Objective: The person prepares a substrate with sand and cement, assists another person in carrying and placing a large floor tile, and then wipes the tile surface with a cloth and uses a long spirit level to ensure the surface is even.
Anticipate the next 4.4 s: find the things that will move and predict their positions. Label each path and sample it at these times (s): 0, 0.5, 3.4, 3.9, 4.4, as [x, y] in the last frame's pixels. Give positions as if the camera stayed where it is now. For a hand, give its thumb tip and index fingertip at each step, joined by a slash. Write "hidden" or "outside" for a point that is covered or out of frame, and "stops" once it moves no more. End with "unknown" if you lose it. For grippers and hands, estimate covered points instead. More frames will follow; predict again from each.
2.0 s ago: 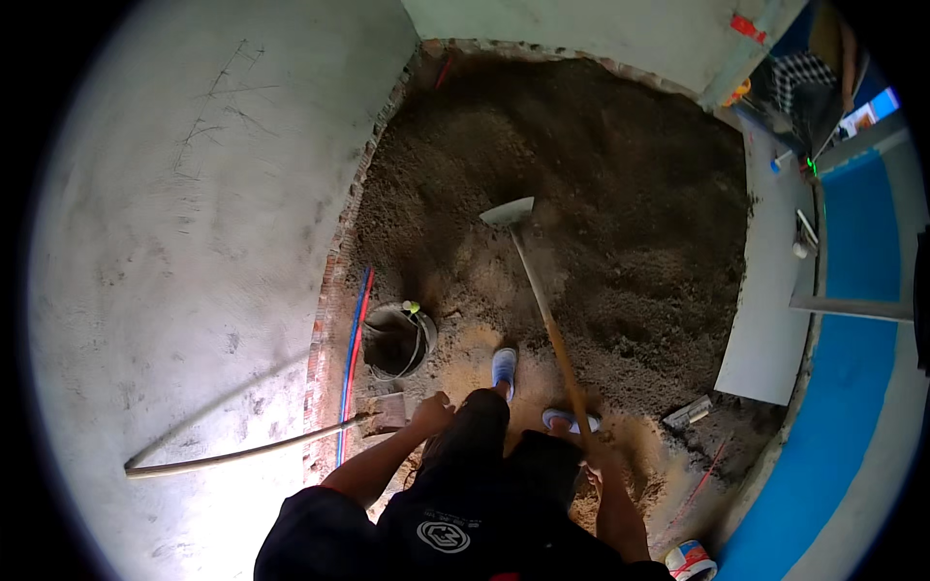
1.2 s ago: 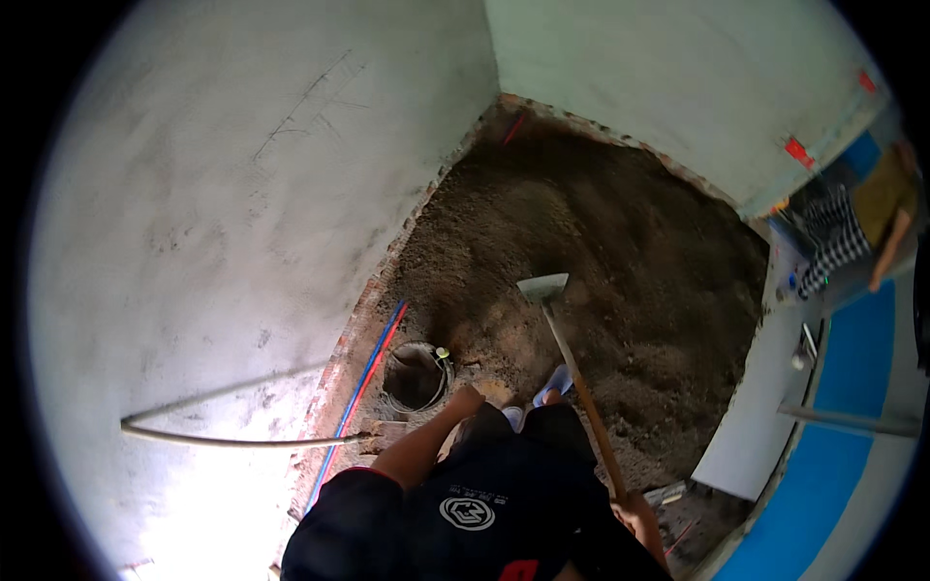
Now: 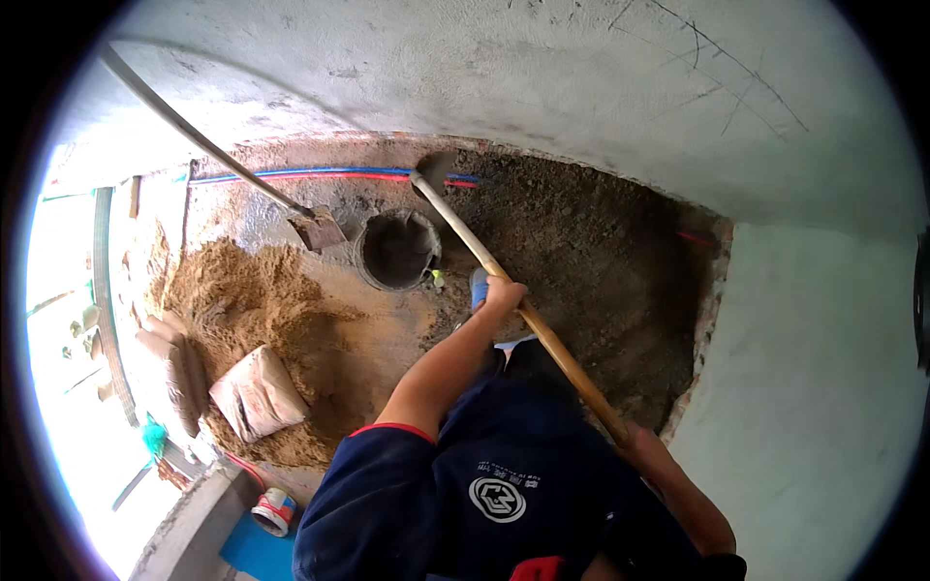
long wooden-handled hoe: [529, 314] [657, 257] hidden hidden hidden
left hand: [528, 287]/[509, 282] [636, 240]/[596, 241] [582, 417]/[584, 407] [590, 430]/[592, 420] [578, 427]/[581, 418]
right hand: [611, 449]/[621, 438] [759, 330]/[762, 316] unknown

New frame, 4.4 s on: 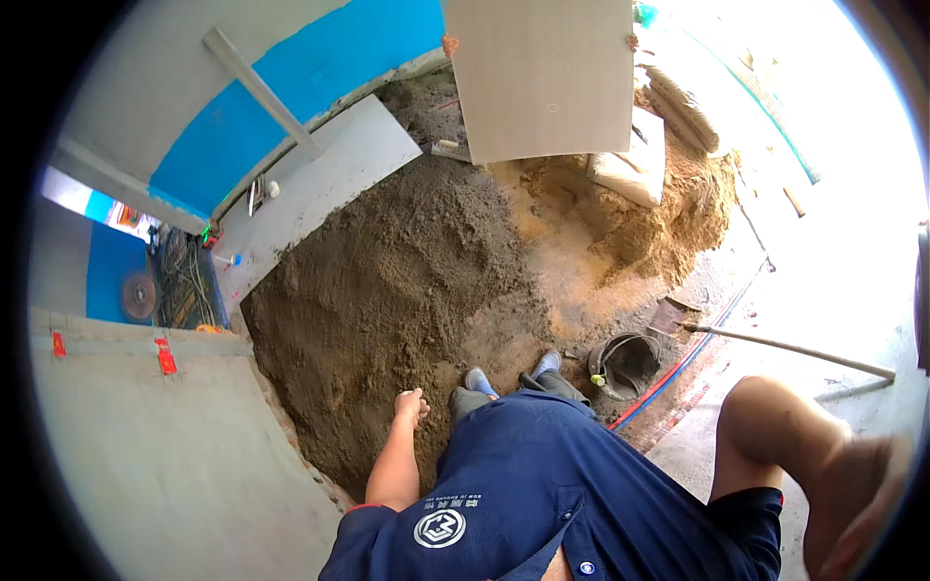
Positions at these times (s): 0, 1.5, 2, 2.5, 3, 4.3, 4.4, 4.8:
large beige floor tile: [543, 73] [575, 15] [595, 68] [579, 67] [550, 32] [563, 33] [564, 33] outside
left hand: [419, 388]/[422, 395] [526, 30]/[508, 42] [533, 13]/[507, 18] [539, 14]/[512, 24] [542, 23]/[519, 31] [551, 22]/[521, 29] [550, 21]/[521, 29] [545, 24]/[531, 31]

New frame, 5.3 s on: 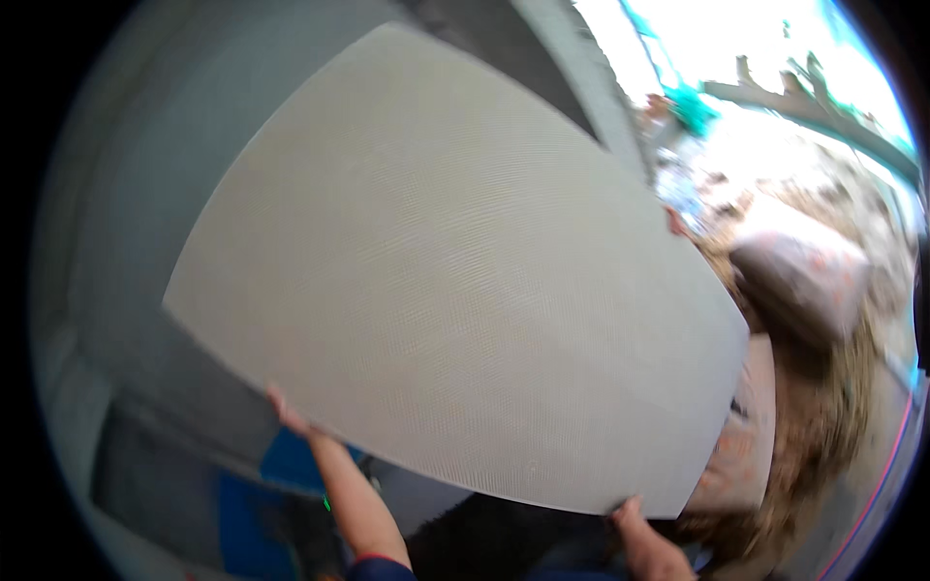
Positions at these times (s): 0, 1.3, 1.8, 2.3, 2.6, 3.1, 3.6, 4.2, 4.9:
large beige floor tile: [458, 283] [489, 306] [468, 310] [515, 343] [532, 336] [525, 343] [529, 352] [526, 376] [539, 382]
left hand: [260, 403]/[278, 376] [243, 427]/[257, 397] [223, 451]/[230, 419] [263, 418]/[283, 397] [270, 401]/[293, 385] [282, 405]/[302, 398] [303, 389]/[320, 381] unknown
right hand: [631, 488]/[612, 490] [630, 511]/[614, 535] [632, 509]/[614, 531] [626, 515]/[613, 526] [648, 519]/[633, 523] [648, 515]/[632, 519] [646, 516]/[632, 515] [652, 519]/[637, 520] [655, 522]/[639, 522]

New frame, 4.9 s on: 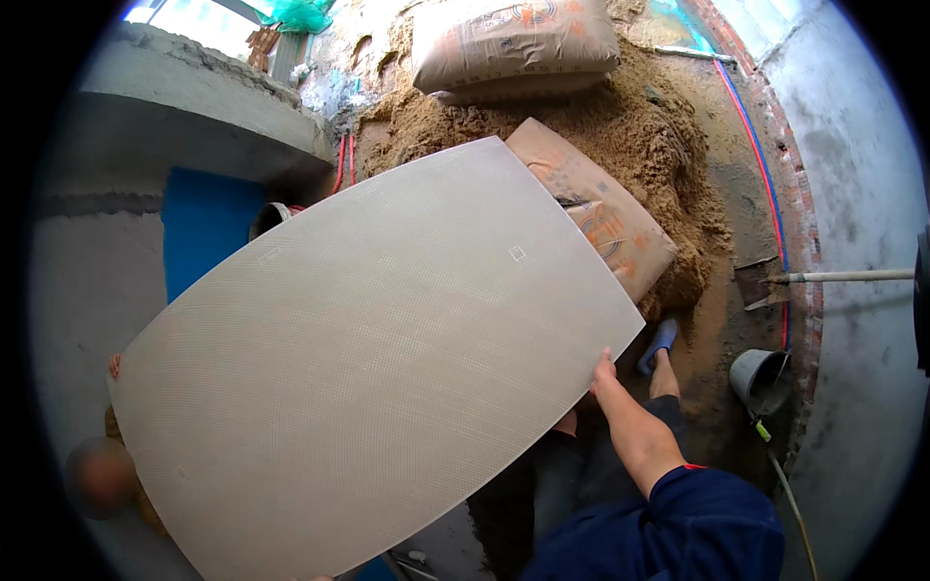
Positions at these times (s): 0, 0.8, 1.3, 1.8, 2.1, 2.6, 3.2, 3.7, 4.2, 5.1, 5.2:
large beige floor tile: [371, 363] [422, 333] [432, 335] [431, 323] [472, 312] [548, 267] [576, 276] [562, 274] [590, 288] [572, 264] [558, 267]
left hand: outside/[266, 560] [537, 424]/[529, 411] [534, 435]/[528, 423] [440, 486]/[441, 471] [451, 496]/[454, 481] [547, 423]/[546, 406] [586, 380]/[590, 370] [571, 367]/[581, 359] [581, 364]/[588, 364] [567, 430]/[568, 436] [553, 453]/[557, 461]
right hand: [608, 347]/[593, 358] [594, 362]/[593, 382] [600, 259]/[609, 270] [603, 249]/[605, 265] [656, 262]/[652, 276] [735, 240]/[727, 251] [747, 240]/[748, 251] [756, 265]/[749, 273] [772, 261]/[774, 274] [681, 363]/[687, 350] [680, 381]/[685, 367]

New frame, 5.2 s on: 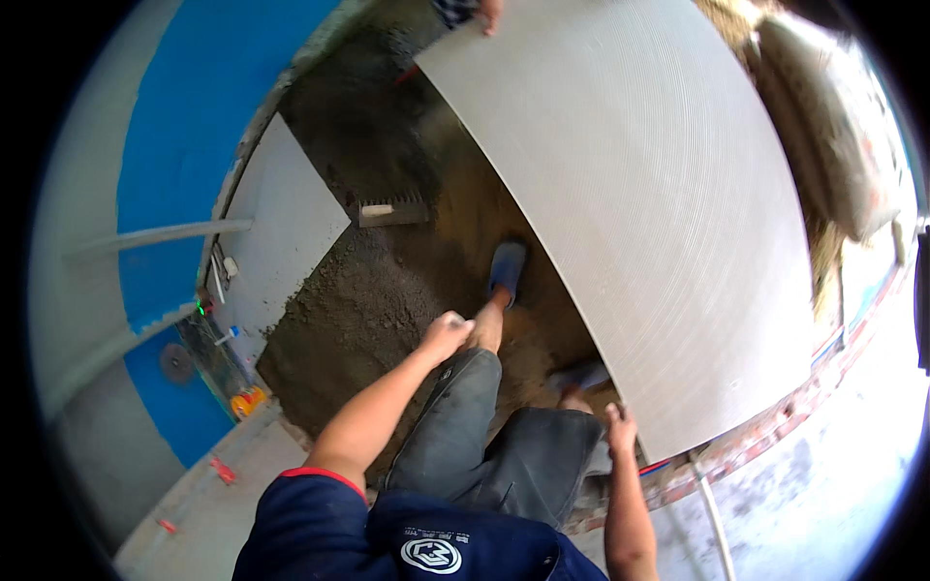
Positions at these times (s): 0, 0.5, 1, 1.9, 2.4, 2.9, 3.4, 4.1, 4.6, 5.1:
large beige floor tile: [647, 218] [680, 210] stops
left hand: [469, 325]/[461, 333] [440, 424]/[440, 430] [443, 446]/[445, 449] [443, 443]/[444, 447] [448, 445]/[449, 448] [423, 437]/[428, 444] [318, 390]/[332, 397] [390, 325]/[399, 317] [263, 216]/[262, 211] [265, 242]/[265, 239]
right hand: [610, 405]/[620, 400] [665, 434]/[671, 423] [699, 446]/[702, 435] [692, 453]/[695, 442] [683, 460]/[685, 455] [688, 400]/[689, 398] unknown

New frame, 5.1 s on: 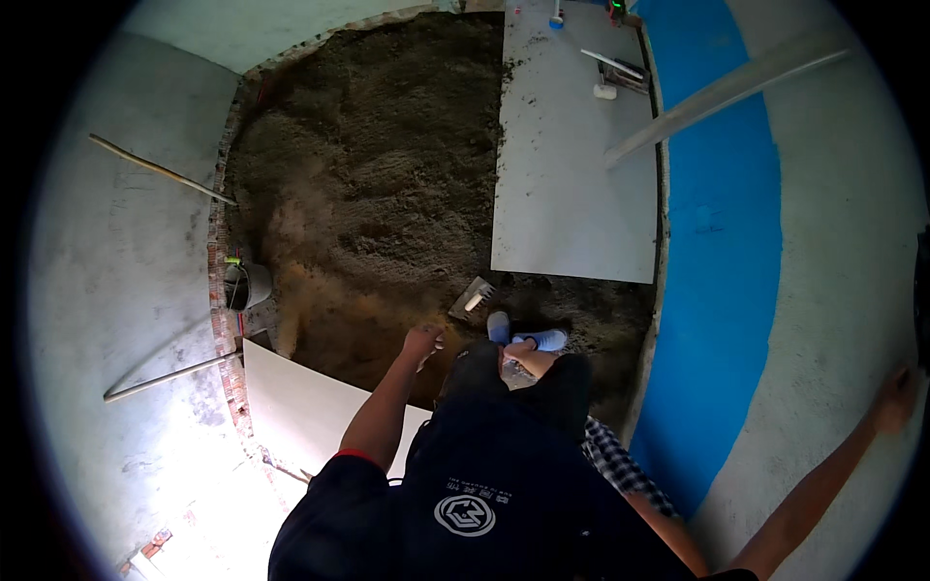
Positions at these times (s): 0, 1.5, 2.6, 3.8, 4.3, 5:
left hand: [443, 326]/[438, 336] [467, 196]/[468, 202] [520, 63]/[521, 75] [593, 29]/[595, 34] [530, 66]/[521, 69] [533, 74]/[523, 81]

